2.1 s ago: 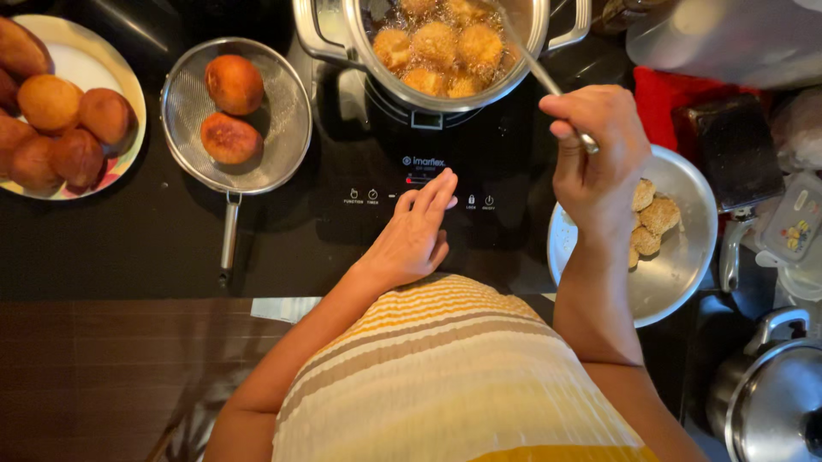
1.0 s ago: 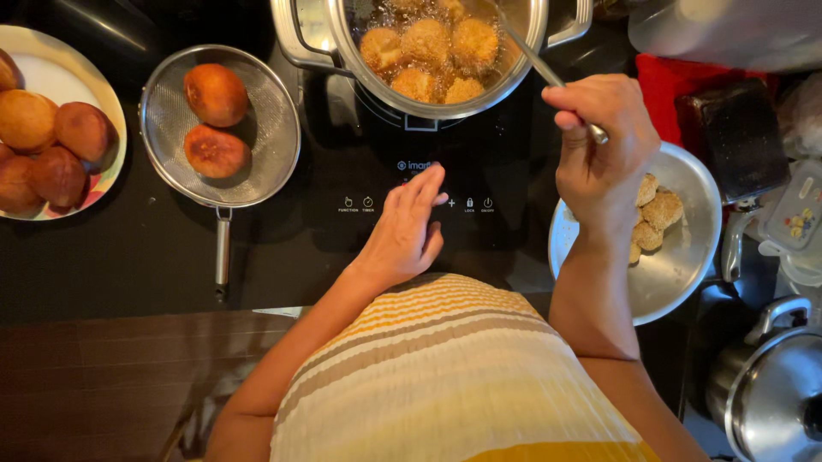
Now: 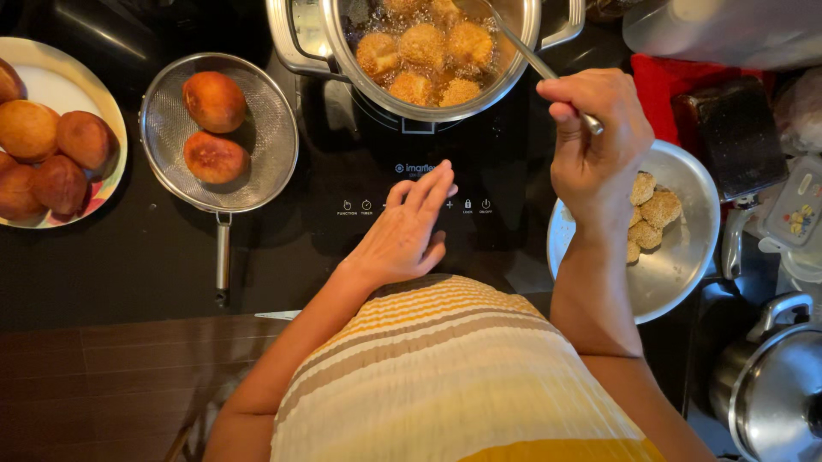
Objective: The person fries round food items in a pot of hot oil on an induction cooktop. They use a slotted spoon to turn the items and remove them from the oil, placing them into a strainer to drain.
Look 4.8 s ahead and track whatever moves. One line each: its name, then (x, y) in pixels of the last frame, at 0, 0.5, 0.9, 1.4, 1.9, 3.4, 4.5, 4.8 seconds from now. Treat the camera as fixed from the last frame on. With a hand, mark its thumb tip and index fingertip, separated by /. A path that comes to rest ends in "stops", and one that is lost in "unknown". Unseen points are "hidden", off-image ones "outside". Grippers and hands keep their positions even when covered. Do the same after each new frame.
long metal spoon: (534, 62) (501, 49) (494, 109) (491, 73) (478, 130) (418, 52) outside (485, 4)
left hand: (439, 239)/(448, 175) (411, 208)/(397, 164) (409, 208)/(393, 164) (408, 209)/(393, 165) (410, 208)/(395, 164) stops
right hand: (545, 93)/(553, 86) (523, 72)/(526, 68) (510, 138)/(509, 130) (515, 102)/(511, 93) (496, 179)/(489, 161) (446, 74)/(443, 64) (526, 8)/(525, 4) (506, 15)/(516, 16)

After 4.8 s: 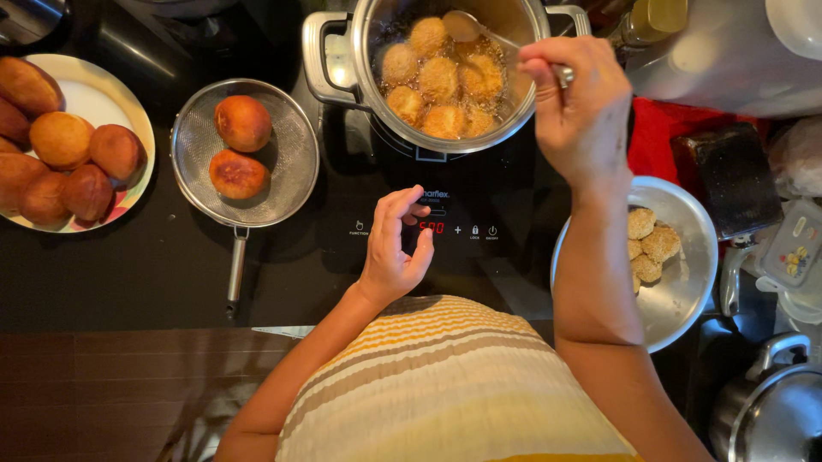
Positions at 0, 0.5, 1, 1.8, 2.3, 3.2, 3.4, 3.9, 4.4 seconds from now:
long metal spoon: (509, 46) (466, 141) (490, 67) (480, 87) (472, 70) (490, 138) (515, 101) (466, 66) (483, 147)
right hand: (527, 58)/(536, 58) (490, 161)/(490, 151) (515, 88)/(522, 81) (527, 92)/(521, 87) (504, 89)/(505, 82) (520, 154)/(519, 147) (540, 127)/(537, 125) (493, 56)/(492, 54) (502, 173)/(503, 160)

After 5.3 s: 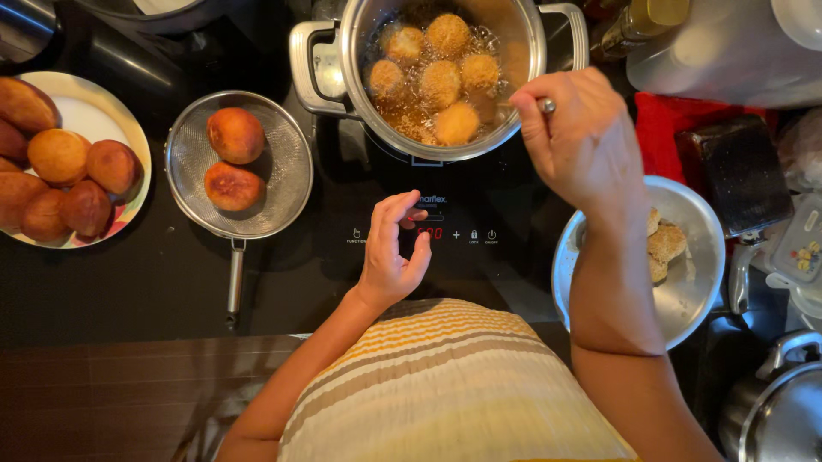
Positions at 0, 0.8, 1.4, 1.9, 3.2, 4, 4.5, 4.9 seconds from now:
long metal spoon: (509, 104) (491, 90) (550, 61) (518, 84) (499, 78) (526, 104) (522, 38) (520, 52)
right hand: (513, 98)/(531, 102) (534, 72)/(524, 79) (574, 68)/(576, 70) (545, 73)/(544, 78) (523, 76)/(524, 71) (552, 116)/(554, 121) (541, 70)/(541, 66) (534, 81)/(536, 73)

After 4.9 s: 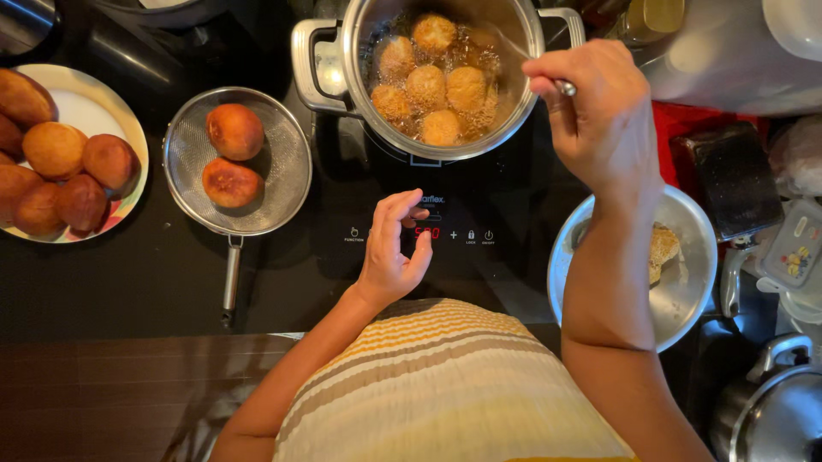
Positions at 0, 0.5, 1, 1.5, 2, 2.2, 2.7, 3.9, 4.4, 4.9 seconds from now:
long metal spoon: (521, 55) (455, 49) (431, 71) (492, 29) (510, 41) (480, 91) (453, 95) (559, 69) (539, 95) (525, 88)
right hand: (535, 83)/(537, 76) (491, 86)/(470, 76) (467, 102)/(462, 93) (519, 50)/(524, 45) (542, 54)/(544, 55) (517, 97)/(515, 98) (479, 113)/(478, 106) (603, 76)/(607, 76) (555, 103)/(569, 108) (546, 105)/(551, 104)

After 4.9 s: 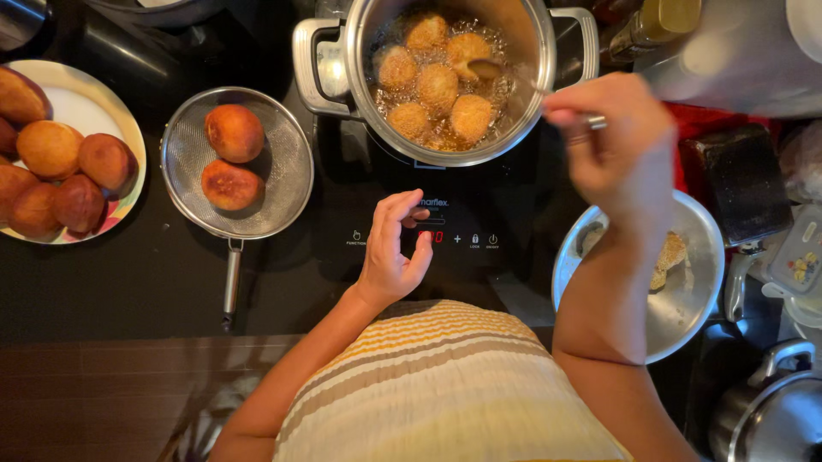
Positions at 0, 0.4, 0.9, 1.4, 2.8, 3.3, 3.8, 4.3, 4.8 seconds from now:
long metal spoon: (536, 90) (556, 71) (577, 89) (540, 146) (278, 213) (125, 135) (16, 101) (96, 135) (62, 166)
reddish-brown fried bun: (231, 185) (231, 185) (231, 185) (231, 185) (155, 207) outside outside outside outside
golden fried bun: (50, 149) (50, 149) (50, 149) (50, 149) (50, 149) (50, 149) (50, 149) (50, 149) (72, 133)
left hand: (425, 234)/(417, 193) (425, 235)/(417, 194) (422, 237)/(424, 203) (420, 263)/(428, 235) (237, 210)/(189, 158) (112, 146)/(43, 101) (83, 114)/(25, 74) (77, 164)/(22, 128) (111, 154)/(52, 108)
right hand: (556, 107)/(561, 107) (587, 105)/(591, 105) (671, 121)/(653, 110) (656, 207)/(615, 190) (305, 222)/(317, 215) (154, 137)/(170, 131) (37, 114)/(48, 101) (129, 141)/(155, 131) (80, 177)/(86, 169)

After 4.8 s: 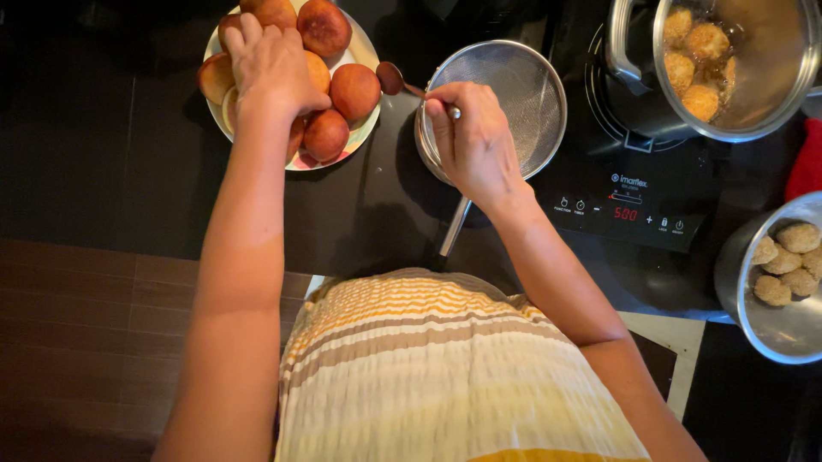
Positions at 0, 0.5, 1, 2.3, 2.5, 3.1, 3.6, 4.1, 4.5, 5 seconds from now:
long metal spoon: (416, 92) (394, 88) (381, 81) (615, 60) (609, 76) (472, 76) (429, 69) (409, 102) (448, 99) (607, 146)
reddish-brown fried bun: (484, 115) (484, 115) (484, 115) (496, 128) (486, 129) (361, 50) (356, 73) stops
golden fried bun: (312, 73) (295, 73) hidden (293, 69) stops
brown fried bun: (355, 91) (355, 91) (332, 74) (343, 106) stops
left hand: (322, 101)/(288, 47) (307, 104)/(280, 44) (343, 87)/(323, 43) (496, 163)/(509, 108) (478, 153)/(489, 112) (365, 77)/(370, 26) (361, 125)/(329, 42) (328, 124)/(295, 32) (329, 190)/(311, 143) (475, 202)/(475, 174)
right hand: (427, 106)/(436, 99) (405, 114)/(412, 105) (390, 107)/(398, 97) (700, 98)/(681, 97) (690, 120)/(673, 116) (510, 85)/(515, 80) (444, 87)/(451, 84) (424, 130)/(429, 123) (474, 129)/(480, 122) (680, 181)/(661, 180)

